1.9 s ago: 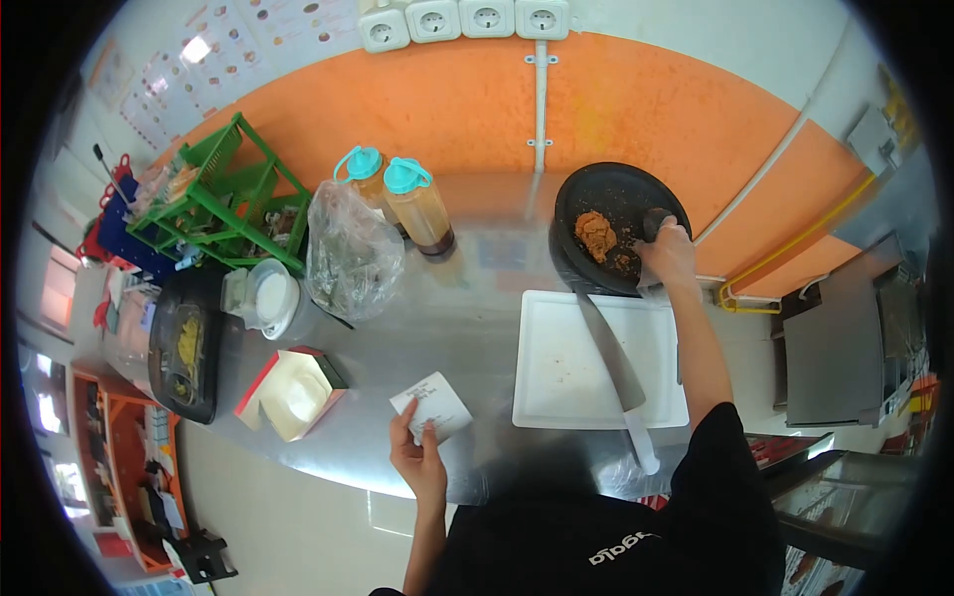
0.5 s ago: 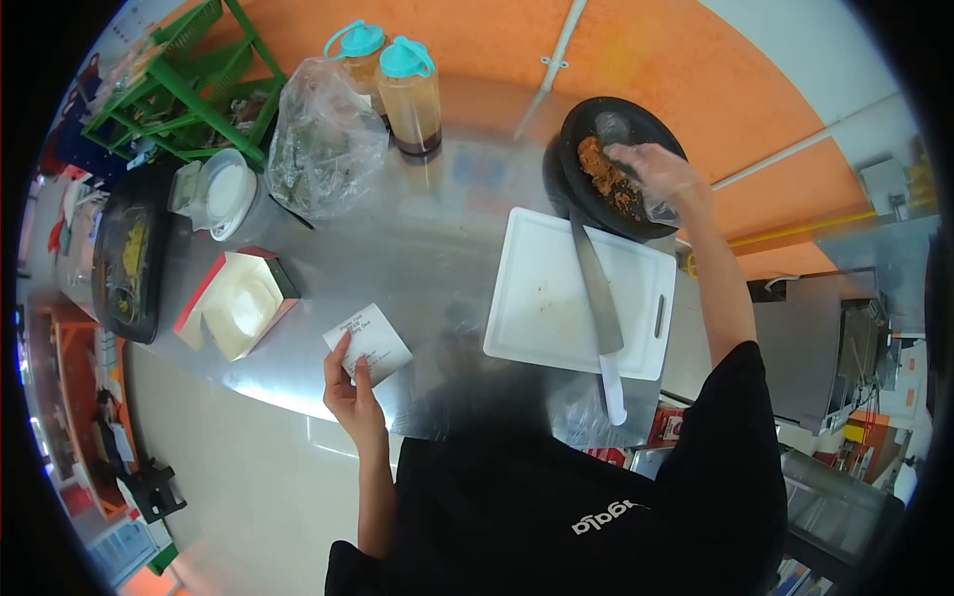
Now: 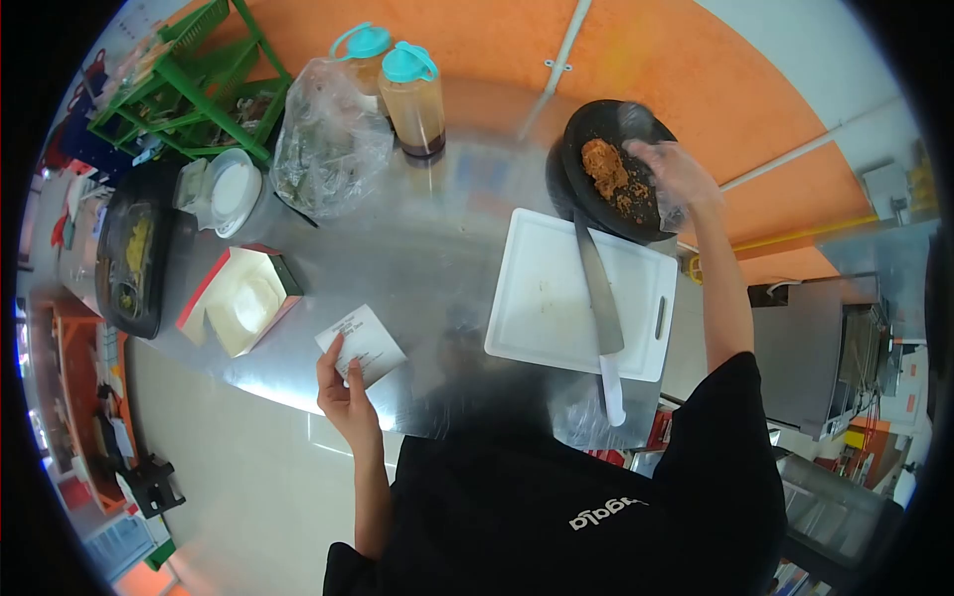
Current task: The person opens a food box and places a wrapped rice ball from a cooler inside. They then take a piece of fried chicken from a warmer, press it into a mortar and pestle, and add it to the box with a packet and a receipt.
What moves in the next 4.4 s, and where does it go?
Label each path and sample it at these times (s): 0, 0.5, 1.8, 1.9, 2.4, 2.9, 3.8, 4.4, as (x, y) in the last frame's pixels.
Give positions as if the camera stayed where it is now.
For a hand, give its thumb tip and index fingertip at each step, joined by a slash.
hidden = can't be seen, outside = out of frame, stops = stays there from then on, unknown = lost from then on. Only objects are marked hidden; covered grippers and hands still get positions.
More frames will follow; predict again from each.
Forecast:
white paper receipt: (362, 344) (365, 345) (288, 424) (282, 418) (255, 430) (198, 376) (212, 364) (253, 405)
dark stone pestle: (639, 130) (616, 162) hidden hidden hidden (665, 207) stops
broad fried chicken piece: (604, 165) (604, 165) (603, 159) (595, 156) (632, 153) (242, 302) (265, 290) (265, 290)
red and white food box: (244, 299) (244, 299) (244, 299) (244, 299) (244, 299) (244, 299) (271, 294) (245, 301)
left hand: (354, 358)/(343, 333) (351, 358)/(341, 332) (278, 431)/(268, 416) (271, 425)/(261, 410) (238, 429)/(232, 415) (189, 377)/(184, 364) (210, 367)/(210, 358) (246, 395)/(250, 393)
right hand: (634, 145)/(648, 159) (620, 167)/(637, 163) (601, 148)/(602, 130) (589, 156)/(590, 130) (637, 139)/(624, 118) (228, 317)/(221, 292) (289, 264)/(310, 246) (295, 323)/(317, 301)

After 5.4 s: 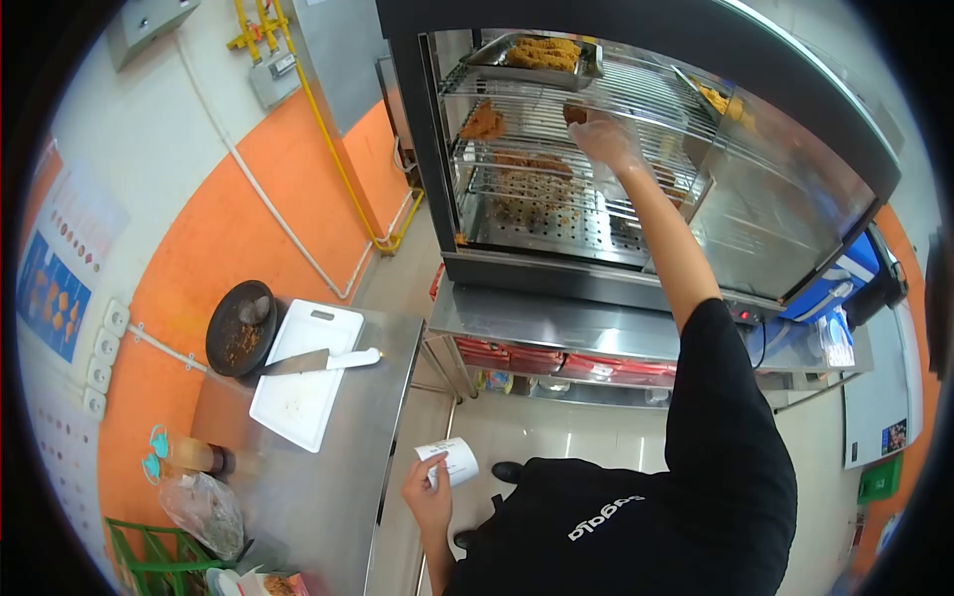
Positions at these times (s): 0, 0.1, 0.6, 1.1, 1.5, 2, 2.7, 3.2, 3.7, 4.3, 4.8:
white paper receipt: (449, 462) (465, 462) (457, 454) (458, 444) (461, 429) (435, 463) outside outside outside outside hidden
broad fried chicken piece: (277, 586) (277, 586) (277, 586) (277, 586) (277, 586) (277, 586) (277, 586) (277, 586) (277, 586) outside hidden
red and white food box: (271, 586) (271, 586) (271, 586) (271, 586) (271, 586) (271, 586) (271, 586) (271, 586) outside outside hidden
small fried chicken piece: (577, 113) (574, 106) (509, 117) (523, 116) (523, 116) (523, 116) hidden hidden hidden hidden hidden
sliding glass warmer door: (775, 209) (775, 209) (775, 209) (773, 211) (746, 195) (600, 163) (510, 153) hidden hidden hidden hidden
left hand: (437, 460)/(440, 452) (454, 461)/(456, 452) (446, 452)/(449, 443) (448, 439)/(451, 431) (451, 427)/(453, 415) (426, 464)/(421, 452) (381, 595)/outside outside outside outside unknown
right hand: (581, 121)/(592, 119) (569, 112)/(575, 114) (514, 125)/(518, 116) (707, 194)/(721, 182) (662, 194)/(678, 175) (504, 191)/(518, 152) (392, 263)/(397, 214) (290, 559)/(285, 553) (281, 560)/(280, 550) outside unknown

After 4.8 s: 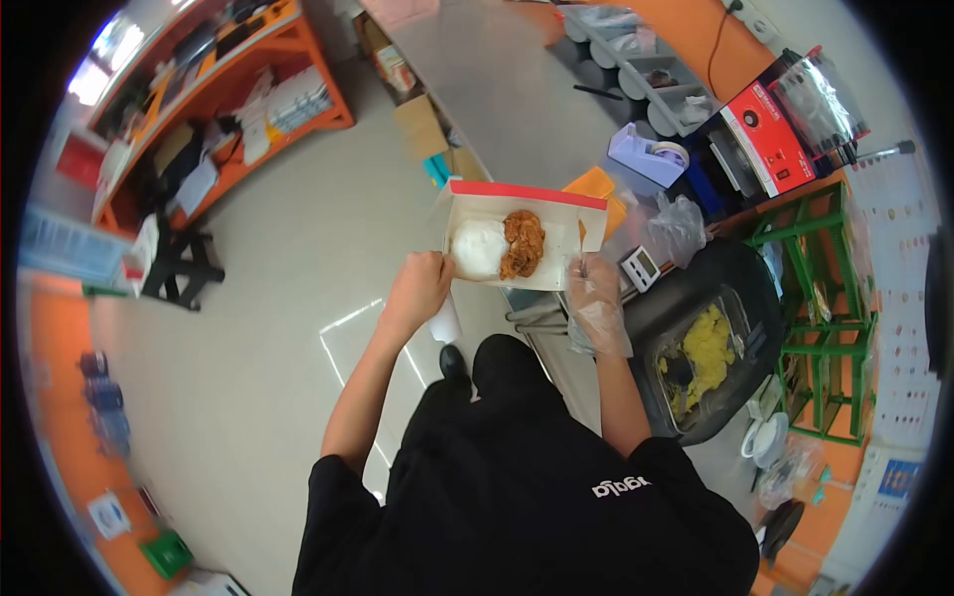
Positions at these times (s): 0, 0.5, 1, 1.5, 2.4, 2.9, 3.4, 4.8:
white paper receipt: (444, 320) (470, 138) (414, 170) (502, 64) (636, 258) (498, 177) (438, 150) (474, 170)
broad fried chicken piece: (522, 243) (555, 128) (563, 133) (563, 133) (563, 133) (563, 133) hidden (587, 168)
red and white food box: (514, 238) (552, 118) (544, 120) stops
left hand: (450, 254)/(440, 273) (497, 98)/(484, 105) (428, 154)/(430, 153) (467, 80)/(514, 52) (593, 278)/(661, 231) (489, 186)/(514, 163) (436, 149)/(462, 139) (462, 171)/(499, 163)
right hand: (574, 260)/(577, 263) (570, 158)/(568, 167) (570, 171)/(572, 184) (532, 230)/(531, 242) (641, 368)/(640, 372) (569, 162)/(593, 156) (559, 149)/(571, 141) (584, 189)/(618, 180)

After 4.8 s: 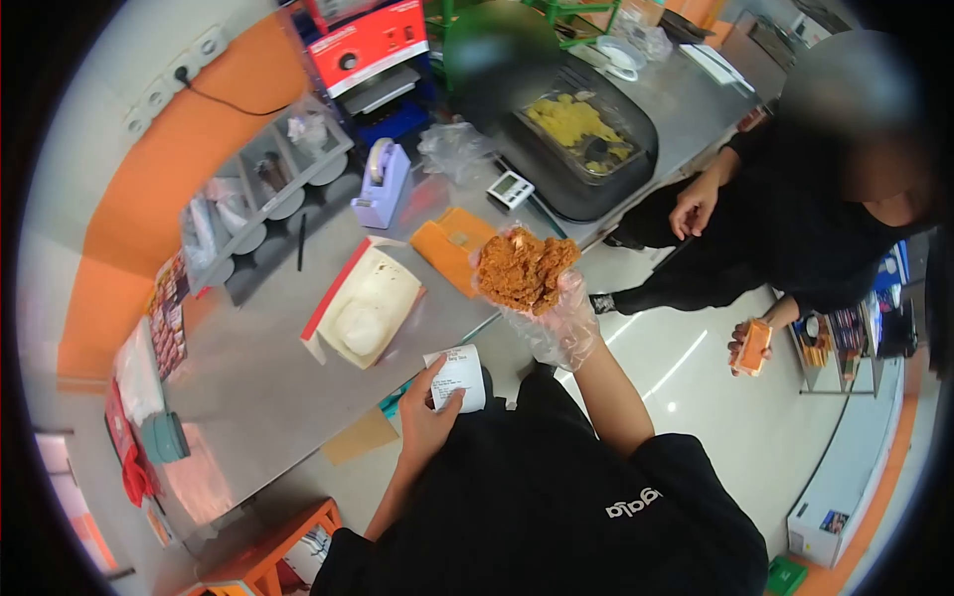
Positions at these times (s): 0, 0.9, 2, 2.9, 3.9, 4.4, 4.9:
white paper receipt: (458, 378) (739, 421) (797, 243) (811, 103) (825, 112) (833, 118) (800, 111)
broad fried chicken piece: (523, 270) (822, 421) (821, 288) (825, 190) (834, 134) (836, 106) (836, 106)
sliding glass warmer door: hidden hidden (853, 131) (832, 108) (862, 130) stops
left hand: (459, 390)/(444, 353) (740, 424)/(747, 409) (795, 228)/(795, 228) (811, 88)/(804, 75) (843, 122)/(841, 120) (834, 121)/(833, 117) (801, 112)/(798, 110)
right hand: (563, 275)/(505, 232) (823, 443)/(824, 405) (826, 287)/(819, 284) (819, 174)/(810, 171) (813, 136)/(804, 132) (833, 107)/(834, 100) (834, 105)/(835, 106)

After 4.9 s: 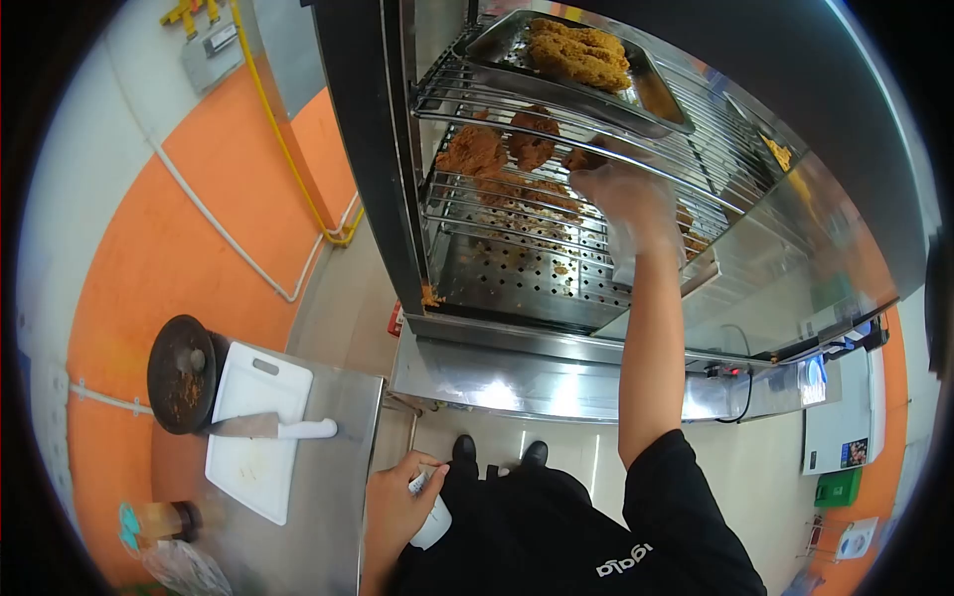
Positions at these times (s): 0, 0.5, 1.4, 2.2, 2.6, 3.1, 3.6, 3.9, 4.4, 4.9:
white paper receipt: (429, 517) (436, 505) (615, 363) (640, 366) (516, 345) (407, 329) (422, 332) (685, 402) (720, 426) (743, 443)
sliding glass warmer door: (775, 268) (775, 268) (775, 268) (736, 241) (608, 182) (535, 157) (530, 150) (546, 199) stops
sliding glass warmer door: (782, 268) (782, 268) (782, 268) (782, 268) (782, 268) (782, 279) (793, 305) (823, 292) stops
golden fried chicken piece: hidden hidden hidden hidden hidden (817, 278) (817, 278) (817, 278) (818, 275) (840, 311)
left hand: (444, 465)/(435, 464) (460, 455)/(449, 452) (639, 338)/(621, 339) (649, 291)/(627, 308) (519, 265)/(493, 286) (409, 243)/(373, 275) (428, 243)/(385, 270) (698, 347)/(692, 358) unknown
right hand: (578, 170)/(582, 161) (578, 287)/(618, 220) (700, 442)/(715, 411) (769, 417)/(780, 391) (792, 394)/(806, 374) (825, 341)/(835, 336) (807, 347)/(820, 331) (825, 329)/(835, 314) (811, 271)/(818, 263) (834, 320)/(843, 307)

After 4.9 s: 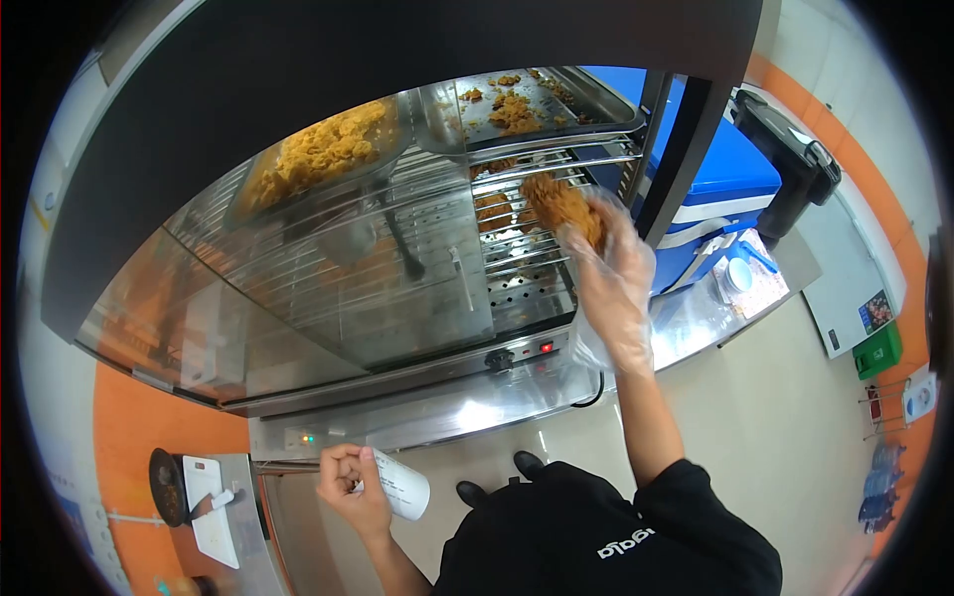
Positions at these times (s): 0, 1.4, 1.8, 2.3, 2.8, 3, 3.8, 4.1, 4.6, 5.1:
white paper receipt: (398, 486) (577, 380) (505, 430) (412, 483) (613, 370) (583, 377) outside outside outside outside
dark stone pestle: (164, 477) (164, 477) (164, 477) (164, 477) (164, 477) (164, 477) (164, 477) (164, 477) (164, 477) (142, 487)
sliding glass warmer door: (358, 246) (459, 211) (413, 234) (413, 234) (448, 211) (412, 221) (259, 433) hidden hidden hidden
golden fried chicken piece: (563, 210) (686, 382) (609, 388) (450, 512) (703, 381) (668, 359) (280, 585) (196, 542) (153, 507) (153, 507)
left hand: (361, 444)/(359, 449) (600, 308)/(592, 247) (504, 437)/(490, 403) (409, 415)/(378, 375) (648, 306)/(623, 240) (621, 329)/(608, 260) outside outside outside outside
right hand: (570, 231)/(593, 192) (709, 398)/(690, 342) (645, 388)/(619, 336) (489, 515)/(450, 449) (726, 379)/(699, 343) (689, 363)/(653, 321) (274, 575)/(273, 575) (187, 534)/(188, 528) (160, 514)/(154, 505) (135, 487)/(142, 487)

